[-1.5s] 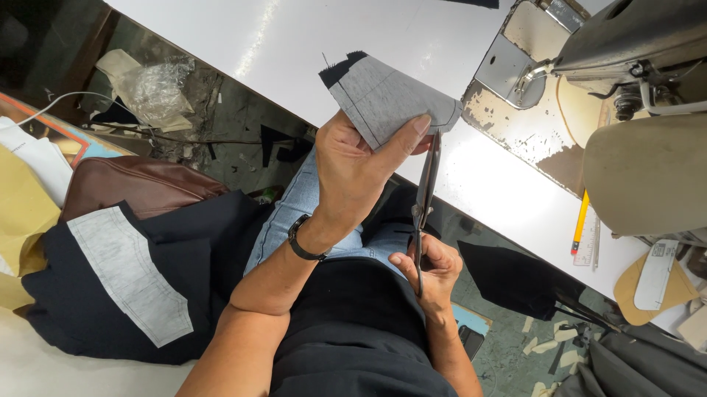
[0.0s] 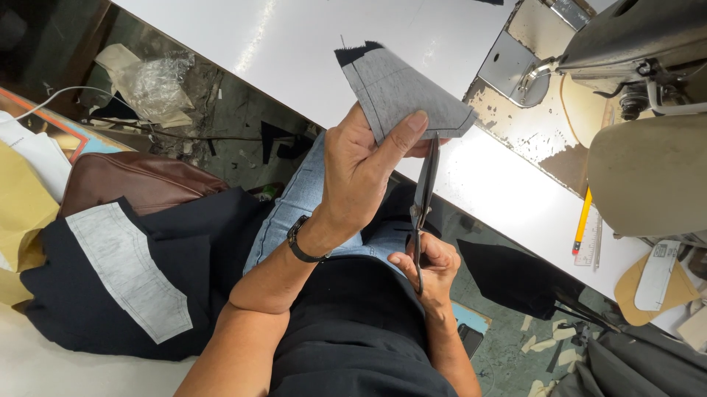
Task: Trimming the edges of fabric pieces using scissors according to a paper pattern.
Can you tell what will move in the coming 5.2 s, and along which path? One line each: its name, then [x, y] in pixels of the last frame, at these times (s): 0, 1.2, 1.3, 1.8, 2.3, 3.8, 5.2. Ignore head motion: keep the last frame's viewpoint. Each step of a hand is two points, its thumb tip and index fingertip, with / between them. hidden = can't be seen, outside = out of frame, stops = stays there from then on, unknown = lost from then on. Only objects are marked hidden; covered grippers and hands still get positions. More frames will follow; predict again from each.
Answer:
grey-faced black fabric piece: [402, 95] [399, 89] [404, 87] [418, 84] [418, 87] [417, 93] [422, 94]
metal tailor scissors: [421, 210] [419, 212] [420, 210] [421, 207] [420, 207] [412, 210] [407, 213]
left hand: [422, 119]/[428, 120] [408, 112]/[422, 119] [410, 114]/[425, 118] [426, 116]/[437, 122] [425, 118]/[439, 123] [408, 113]/[437, 122] [403, 112]/[440, 107]

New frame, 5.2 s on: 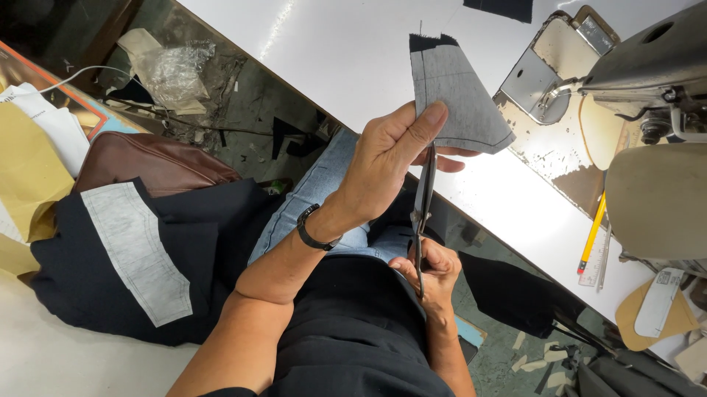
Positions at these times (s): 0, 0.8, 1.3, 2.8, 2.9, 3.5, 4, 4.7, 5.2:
grey-faced black fabric piece: [455, 99] [386, 58] [422, 79] [436, 99] [437, 91] [438, 93] [442, 98] [450, 98] [453, 99]
metal tailor scissors: [420, 217] [441, 208] [448, 208] [438, 210] stops
left hand: [438, 115]/[470, 114] [397, 86]/[409, 69] [443, 120]/[441, 99] [463, 138]/[448, 109] [461, 138]/[446, 111] [460, 141]/[449, 113] [461, 129]/[451, 107] [465, 131]/[457, 110] [468, 135]/[459, 120]
right hand: [387, 260]/[420, 272] [413, 246]/[427, 267] [420, 243]/[431, 265] [410, 251]/[417, 260] stops

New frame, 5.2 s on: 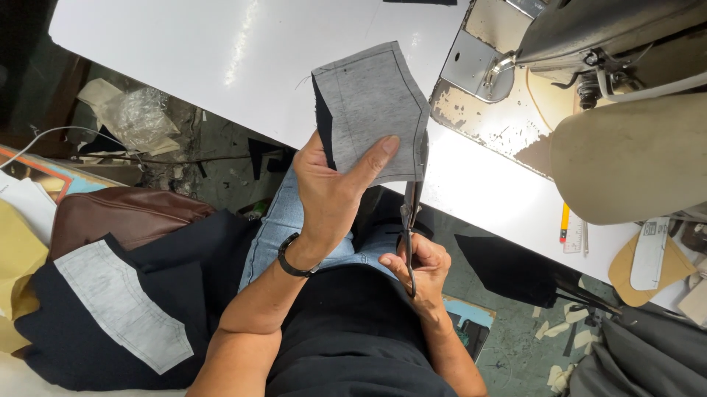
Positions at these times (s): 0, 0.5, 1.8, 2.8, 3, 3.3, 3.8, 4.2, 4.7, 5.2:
grey-faced black fabric piece: [370, 112] [374, 116] [383, 133] [381, 135] [382, 133] [384, 133] [366, 131] [353, 153] stops
metal tailor scissors: [408, 212] [407, 212] [415, 209] [417, 212] [416, 212] [416, 212] [420, 218] [399, 222] stops
left hand: [393, 144]/[380, 132] [397, 145]/[382, 133] [407, 162]/[397, 148] [406, 169]/[400, 155] [406, 170]/[399, 157] [407, 169]/[400, 156] [384, 168]/[375, 154] [379, 171]/[368, 144] [371, 160]/[358, 128] [372, 157]/[356, 130]
right hand: [379, 255]/[400, 267] [380, 254]/[400, 266] [386, 248]/[402, 260] [387, 249]/[400, 260] [383, 249]/[399, 262] [383, 248]/[399, 264] [406, 268]/[406, 274] [386, 273]/[394, 275] [383, 274]/[395, 277] [380, 271]/[394, 276]

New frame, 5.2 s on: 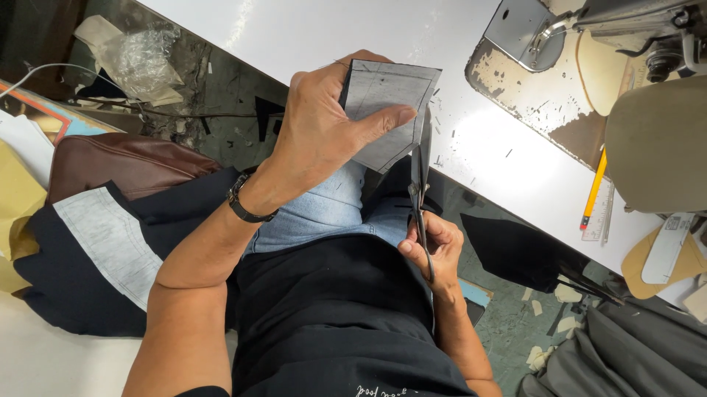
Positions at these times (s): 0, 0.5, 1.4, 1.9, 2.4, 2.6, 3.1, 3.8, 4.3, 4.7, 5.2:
grey-faced black fabric piece: [389, 108] [388, 109] [391, 113] [395, 115] [402, 128] [402, 130] [399, 133] [392, 136] [436, 161] [477, 200] [372, 55]
metal tailor scissors: [418, 193] [417, 194] [415, 196] [417, 192] [423, 185] [424, 187] [421, 189] [415, 191] [526, 200] [567, 198] [569, 148]
left hand: [413, 114]/[398, 81] [410, 114]/[396, 80] [413, 114]/[397, 83] [415, 112]/[399, 86] [428, 130]/[420, 110] [428, 135]/[421, 114] [425, 137]/[415, 116] [419, 140]/[407, 124] [459, 136]/[472, 115] [484, 190]/[494, 190] [365, 1]/[337, 31]
right hand: [398, 240]/[411, 247] [398, 242]/[411, 249] [391, 234]/[418, 252] [390, 232]/[422, 252] [395, 226]/[414, 240] [396, 227]/[412, 239] [391, 227]/[410, 240] [387, 228]/[410, 246] [490, 232]/[498, 259] [534, 229]/[554, 271] [529, 192]/[564, 221]

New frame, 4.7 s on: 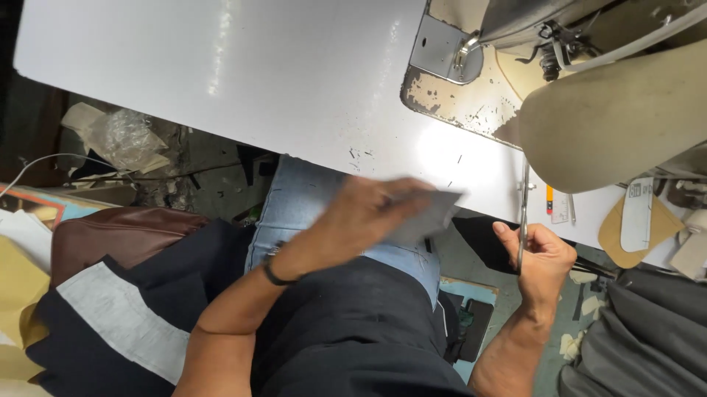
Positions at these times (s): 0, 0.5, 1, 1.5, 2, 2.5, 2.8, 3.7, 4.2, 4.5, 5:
grey-faced black fabric piece: [422, 214] [305, 108] [304, 106] [302, 105] [303, 103] [309, 129] [367, 157] [353, 111] [351, 108] [349, 106] [345, 64]
metal tailor scissors: [524, 190] [512, 146] [506, 136] [502, 130] stops
left hand: [422, 205]/[438, 202] [288, 67]/[270, 95] [280, 84]/[292, 41] [278, 84]/[285, 38] [287, 84]/[281, 38] [308, 103]/[312, 65] [373, 130]/[391, 91] [468, 209]/[487, 165] [452, 190]/[471, 169] [392, 154]/[398, 130] [349, 83]/[341, 86]
right hand: [500, 224]/[527, 260] [485, 192]/[522, 213] [512, 202]/[525, 195] [516, 191]/[516, 173] [342, 258]/[339, 243] [373, 131]/[400, 78] [382, 132]/[398, 119] [405, 115]/[424, 81] [400, 113]/[400, 104] [400, 113]/[400, 107] [364, 131]/[372, 104]

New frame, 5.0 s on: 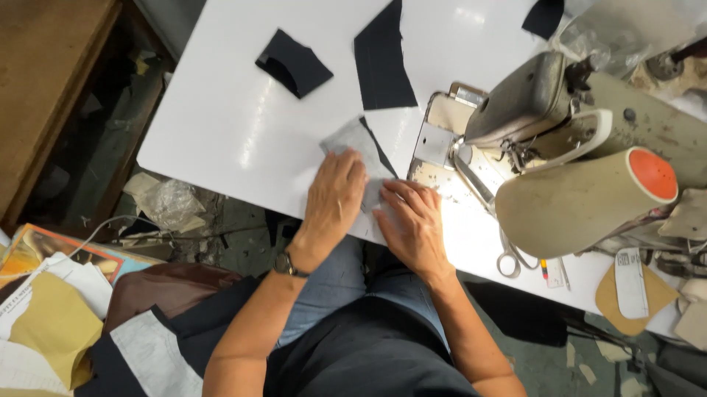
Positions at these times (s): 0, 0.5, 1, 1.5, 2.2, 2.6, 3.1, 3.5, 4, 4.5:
grey-faced black fabric piece: [362, 160] [356, 161] [355, 161] [357, 161] [329, 175] [355, 180] [361, 175] stops
metal tailor scissors: [490, 205] [490, 205] [490, 205] [490, 205] [493, 209] [498, 216] [462, 256] [450, 252] [444, 245] [449, 233]
left hand: [365, 172]/[359, 174] [366, 172]/[349, 135] [370, 183]/[348, 133] [356, 172]/[352, 136] [349, 171]/[356, 167] [375, 177]/[381, 161] [379, 171]/[389, 159] [372, 174]/[389, 157] stops
right hand: [376, 207]/[382, 188] [367, 211]/[371, 192] [367, 212]/[368, 196] [366, 218]/[365, 206] [506, 262]/[511, 245] [517, 271]/[514, 251] [484, 309]/[483, 300] [476, 298]/[475, 293] [476, 285]/[466, 286] [456, 286]/[473, 285]

